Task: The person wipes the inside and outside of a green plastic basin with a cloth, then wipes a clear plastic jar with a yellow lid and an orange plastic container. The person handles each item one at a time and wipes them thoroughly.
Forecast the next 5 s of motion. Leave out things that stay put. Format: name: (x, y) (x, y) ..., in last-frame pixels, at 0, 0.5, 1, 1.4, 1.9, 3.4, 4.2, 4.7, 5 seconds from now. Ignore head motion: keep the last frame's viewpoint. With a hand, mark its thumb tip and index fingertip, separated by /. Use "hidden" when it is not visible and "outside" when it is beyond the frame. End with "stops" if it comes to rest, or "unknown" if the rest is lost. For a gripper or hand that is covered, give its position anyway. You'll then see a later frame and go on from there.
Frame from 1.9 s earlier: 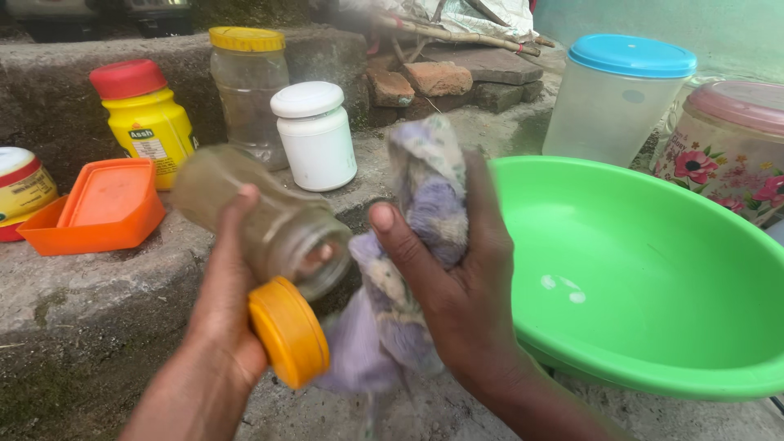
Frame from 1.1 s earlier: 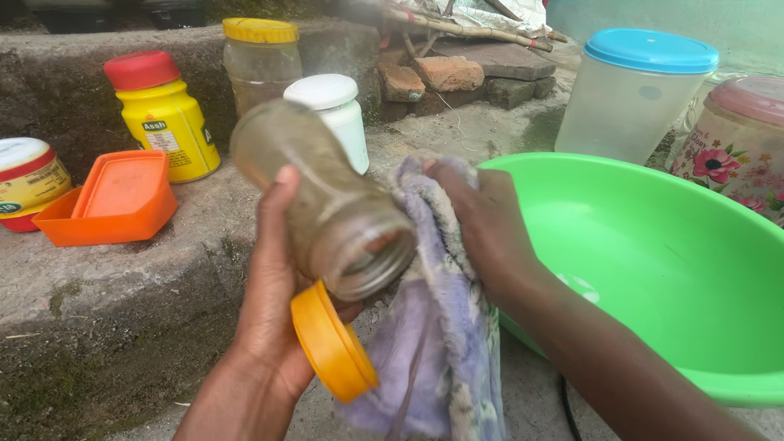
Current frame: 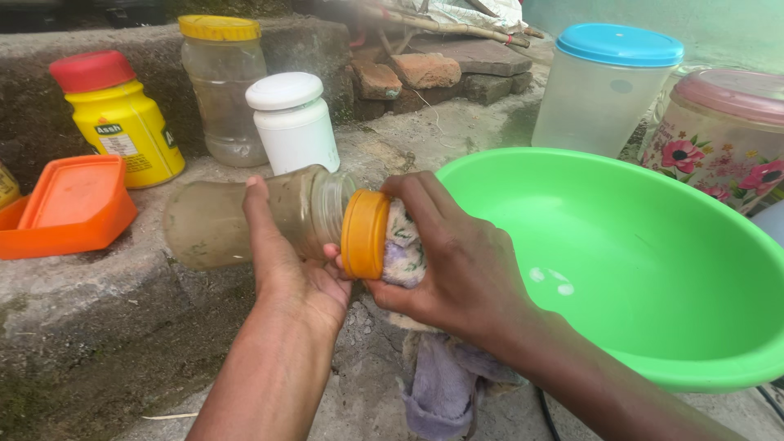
clear plastic jar with narrow waist: (251, 218) (263, 221) (262, 189) (261, 175) (275, 175) (311, 173) (505, 217) (487, 251) (487, 251)
yellow-orange round screw lid: (365, 235) (355, 222) (355, 215) (368, 222) (381, 209) (423, 209) (531, 248) (521, 266) (515, 278)
purple floral cloth: (429, 328) (439, 321) (427, 322) (431, 348) (427, 331) (468, 325) (522, 347) (522, 329) (424, 291)
left hand: (245, 177)/(312, 210) (266, 199)/(294, 241) (275, 167)/(295, 212) (291, 174)/(292, 213) (295, 167)/(301, 207) (346, 162)/(352, 202) (527, 214)/(461, 223) (532, 222)/(492, 241) (382, 163)/(435, 182)
right hand: (378, 285)/(390, 185) (372, 282)/(341, 175) (340, 272)/(372, 157) (354, 219)/(392, 220) (357, 266)/(391, 153) (399, 275)/(437, 151) (542, 235)/(514, 258) (550, 201)/(517, 220) (406, 186)/(414, 159)

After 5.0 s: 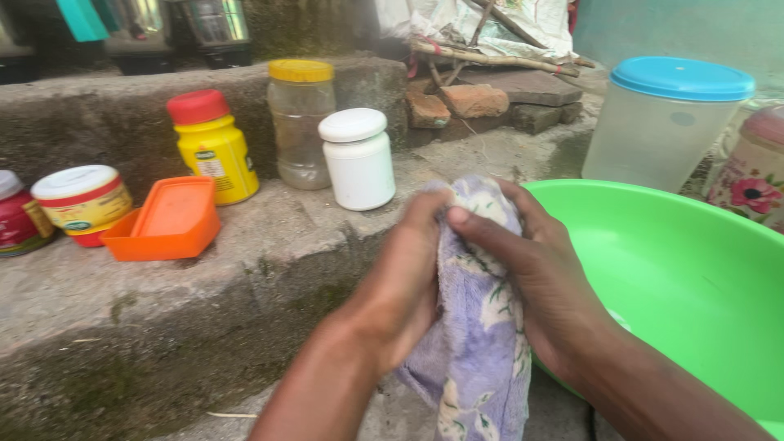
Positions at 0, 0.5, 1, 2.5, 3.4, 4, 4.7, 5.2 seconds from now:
yellow-orange round screw lid: (569, 310) (562, 329) stops
purple floral cloth: (478, 312) (315, 316) (296, 309) (320, 286) (371, 282) (343, 286) (426, 285) (383, 289)
orange rectangular lid: (175, 207) (175, 207) (170, 193) (289, 234) (328, 228) (337, 188) (354, 256) (315, 240)
left hand: (445, 192)/(490, 211) (208, 210)/(158, 173) (204, 212)/(174, 218) (239, 210)/(301, 200) (276, 189)/(328, 171) (260, 187)/(330, 180) (317, 195)/(350, 235) (262, 186)/(334, 175)
right hand: (467, 215)/(471, 189) (304, 201)/(300, 198) (279, 218)/(279, 217) (253, 197)/(252, 134) (313, 167)/(315, 120) (313, 239)/(299, 165) (391, 181)/(394, 146) (338, 214)/(368, 179)

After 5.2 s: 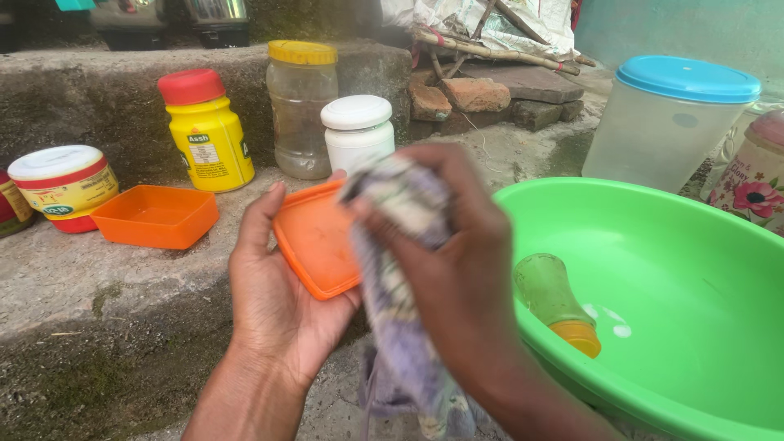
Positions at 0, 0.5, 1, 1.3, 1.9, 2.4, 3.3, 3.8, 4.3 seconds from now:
purple floral cloth: (402, 294) (345, 255) (388, 249) (398, 303) (316, 284) (406, 356) (378, 334) (306, 312) (419, 306)
orange rectangular lid: (325, 239) (345, 242) (349, 257) (346, 255) (302, 241) (324, 239) (300, 247) (331, 219) (338, 235)
left hand: (270, 179)/(346, 169) (268, 189)/(370, 175) (294, 197)/(374, 172) (296, 197)/(360, 169) (224, 205)/(318, 161) (266, 183)/(306, 144) (220, 183)/(318, 131) (236, 188)/(333, 131) (265, 187)/(342, 146)
right hand: (355, 212)/(387, 174) (331, 271)/(330, 201) (371, 249)/(371, 201) (363, 240)/(373, 195) (349, 286)/(303, 262) (401, 218)/(363, 175) (362, 217)/(327, 176) (364, 323)/(312, 267) (408, 203)/(400, 158)

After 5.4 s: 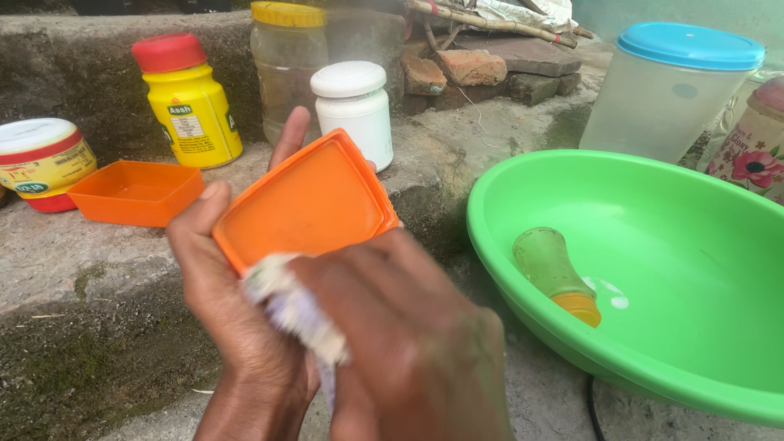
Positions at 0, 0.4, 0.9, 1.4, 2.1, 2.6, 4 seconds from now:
purple floral cloth: (300, 312) (294, 233) (323, 311) (355, 298) (357, 288) (381, 199) (411, 243)
orange rectangular lid: (309, 214) (300, 233) (258, 288) (219, 248) (141, 305) (297, 315) (240, 369)
orange rectangular container: (137, 194) (137, 194) (137, 194) (137, 194) (143, 197) (282, 174) (376, 140)
left hand: (194, 192)/(279, 142) (216, 175)/(328, 123) (182, 198)/(282, 188) (129, 182)/(162, 211) (150, 222)/(152, 206) (298, 168)/(282, 186) (318, 191)/(307, 194)
right hand: (347, 333)/(309, 258) (343, 228)/(299, 174) (261, 393)/(281, 262) (279, 195)/(302, 174) (314, 160)/(318, 167) (358, 82)/(374, 47) (456, 50)/(412, 69)

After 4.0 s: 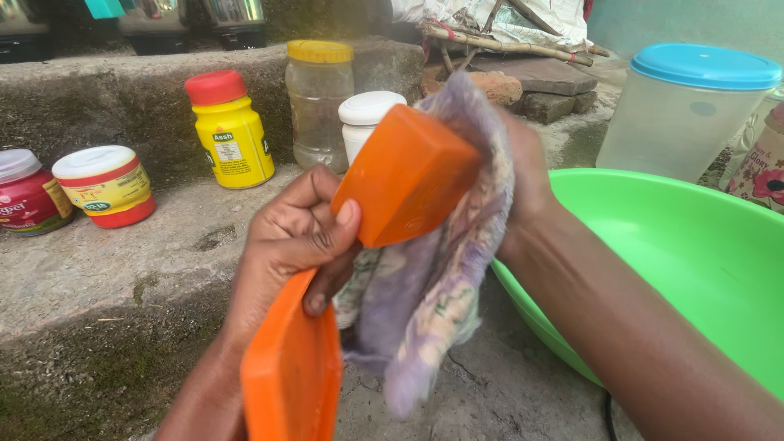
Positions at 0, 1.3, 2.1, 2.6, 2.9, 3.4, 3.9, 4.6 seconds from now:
purple floral cloth: (435, 263) (459, 140) (360, 114) (438, 220) (442, 170) (398, 203) (336, 250) (362, 320)
orange rectangular lid: (294, 367) (331, 357) (394, 319) (297, 373) (412, 339) (362, 370) (262, 385) (302, 387)
orange rectangular container: (407, 175) (362, 139) (320, 110) (374, 116) (369, 147) (305, 186) (276, 203) (282, 207)
left hand: (359, 219)/(350, 221) (329, 156)/(356, 160) (347, 138)/(369, 128) (293, 146)/(348, 163) (335, 133)/(323, 117) (279, 166)/(340, 194) (208, 153)/(339, 159) (225, 186)/(295, 195)
right hand: (476, 96)/(437, 111) outside/(540, 28) (372, 32)/(373, 34) (459, 22)/(435, 64) (473, 34)/(467, 55) (415, 71)/(388, 79) (297, 193)/(288, 125) (334, 254)/(310, 234)

